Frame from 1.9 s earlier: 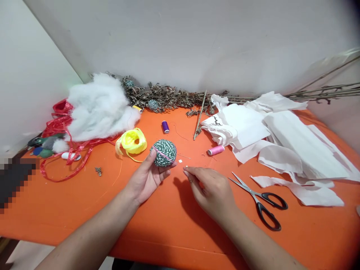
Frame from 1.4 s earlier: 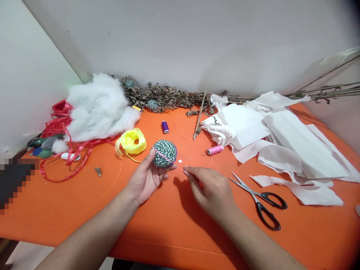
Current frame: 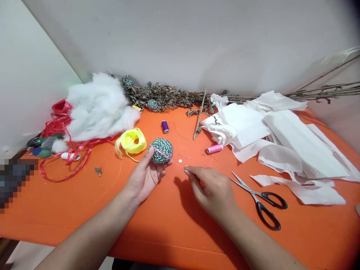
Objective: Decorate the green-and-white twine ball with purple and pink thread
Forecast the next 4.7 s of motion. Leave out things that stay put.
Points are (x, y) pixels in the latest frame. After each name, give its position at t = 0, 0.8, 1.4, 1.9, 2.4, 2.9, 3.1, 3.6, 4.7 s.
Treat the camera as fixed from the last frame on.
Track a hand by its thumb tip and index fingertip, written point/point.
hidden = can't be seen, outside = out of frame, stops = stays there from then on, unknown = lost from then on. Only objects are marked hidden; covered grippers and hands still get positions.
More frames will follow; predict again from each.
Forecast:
green-and-white twine ball: (161, 151) (162, 151) (161, 150) (163, 152) (164, 151) (160, 150) (156, 149) (155, 148) (152, 149)
spool of pink thread: (214, 149) (214, 149) (213, 148) (212, 145) (213, 146) (213, 146) (213, 146) (213, 146) (221, 149)
left hand: (156, 147)/(162, 148) (165, 159)/(160, 145) (162, 156)/(158, 145) (165, 157)/(161, 147) (156, 150)/(161, 148) (153, 147)/(158, 145) (148, 144)/(157, 145) (147, 144)/(153, 143) (150, 146)/(154, 144)

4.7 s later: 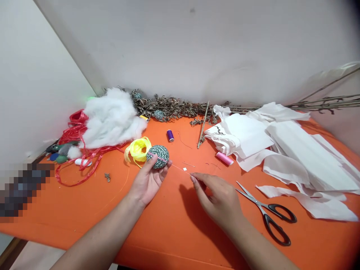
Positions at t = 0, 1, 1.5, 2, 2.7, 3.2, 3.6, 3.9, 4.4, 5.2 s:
green-and-white twine ball: (158, 157) (166, 161) (170, 167) (188, 177) (196, 192) (191, 192) (194, 197) (192, 200) (194, 202) (185, 177)
left hand: (157, 154)/(160, 153) (158, 154)/(161, 154) (161, 162)/(163, 157) (179, 179)/(181, 173) (193, 189)/(192, 179) (193, 196)/(191, 176) (191, 210)/(195, 183) (192, 212)/(193, 186) (193, 220)/(197, 187) (183, 190)/(186, 166)
right hand: (197, 181)/(193, 180) (213, 159)/(213, 153) (188, 166)/(176, 159) (200, 162)/(187, 158) (213, 158)/(198, 158) (198, 159)/(185, 162) (200, 158)/(187, 161) (197, 162)/(184, 165) (197, 166)/(184, 168) (195, 150)/(183, 153)

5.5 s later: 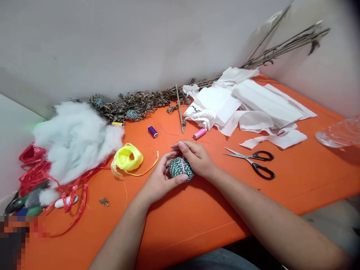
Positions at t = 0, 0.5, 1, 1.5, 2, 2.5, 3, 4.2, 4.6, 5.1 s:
green-and-white twine ball: (181, 170) (181, 170) (185, 172) (187, 175) (187, 174) (187, 174) (188, 174) (191, 180) stops
left hand: (187, 175)/(179, 155) (186, 178)/(180, 152) (187, 184)/(183, 157) (191, 177)/(185, 158) (193, 185)/(188, 161) (193, 185)/(187, 159) (193, 187)/(187, 158) (192, 190)/(188, 166) (193, 194)/(188, 164) (194, 193)/(189, 163)
right hand: (179, 144)/(171, 149) (179, 146)/(170, 152) (180, 141)/(172, 152) (181, 145)/(170, 155) (182, 143)/(171, 154) (183, 139)/(173, 151) (180, 142)/(172, 153) (180, 143)/(170, 154) (185, 137)/(174, 149) (188, 135)/(175, 148)

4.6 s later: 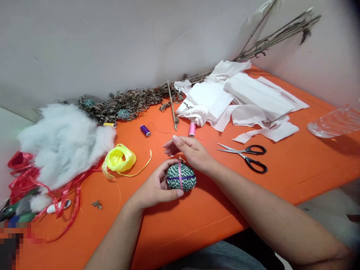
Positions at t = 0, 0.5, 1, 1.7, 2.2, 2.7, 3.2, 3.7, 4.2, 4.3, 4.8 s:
spool of pink thread: (192, 130) (192, 130) (192, 130) (192, 130) (194, 132) (201, 134) (206, 134) (219, 135) stops
left hand: (184, 193)/(180, 163) (184, 191)/(180, 162) (185, 195)/(182, 162) (185, 193)/(180, 162) (185, 183)/(179, 159) (185, 188)/(179, 162) (182, 185)/(179, 161) (181, 185)/(179, 164) (184, 189)/(179, 164) (184, 189)/(179, 161) (184, 184)/(179, 163)
right hand: (173, 136)/(164, 148) (175, 133)/(165, 147) (174, 135)/(165, 147) (172, 138)/(164, 149) (170, 140)/(161, 151) (170, 139)/(162, 150) (169, 140)/(162, 153) (169, 142)/(161, 154) (169, 140)/(162, 153) (169, 140)/(161, 153) (167, 143)/(161, 155)

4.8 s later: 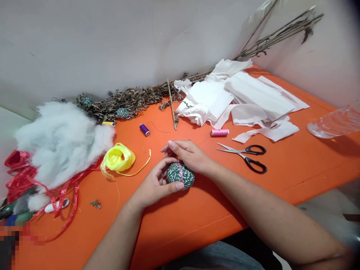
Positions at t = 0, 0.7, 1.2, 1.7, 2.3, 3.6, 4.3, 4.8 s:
spool of pink thread: (219, 133) (218, 132) (217, 132) (215, 133) (215, 133) (215, 133) (212, 130) (210, 129)
left hand: (184, 184)/(179, 163) (185, 190)/(180, 160) (187, 198)/(183, 162) (187, 191)/(181, 163) (185, 187)/(180, 159) (186, 190)/(184, 163) (186, 188)/(183, 164) (187, 194)/(181, 160)
right hand: (167, 142)/(161, 154) (169, 140)/(161, 152) (167, 142)/(159, 154) (169, 140)/(160, 153) (180, 131)/(166, 143) (181, 127)/(168, 141) (174, 136)/(161, 150) (175, 134)/(163, 148)

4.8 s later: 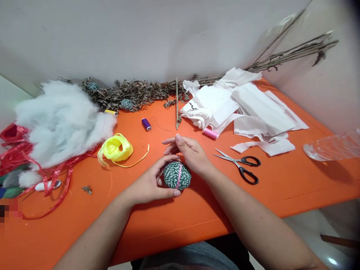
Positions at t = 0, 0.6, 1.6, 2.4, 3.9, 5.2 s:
spool of pink thread: (211, 133) (211, 132) (210, 134) (213, 135) (221, 140) (218, 139)
left hand: (179, 193)/(178, 159) (177, 176)/(176, 164) (176, 192)/(178, 164) (178, 193)/(179, 165) (179, 197)/(179, 164) (180, 190)/(180, 166)
right hand: (178, 133)/(163, 144) (181, 132)/(164, 144) (176, 134)/(164, 146) (182, 130)/(168, 145) (170, 141)/(163, 151) (172, 140)/(165, 150)

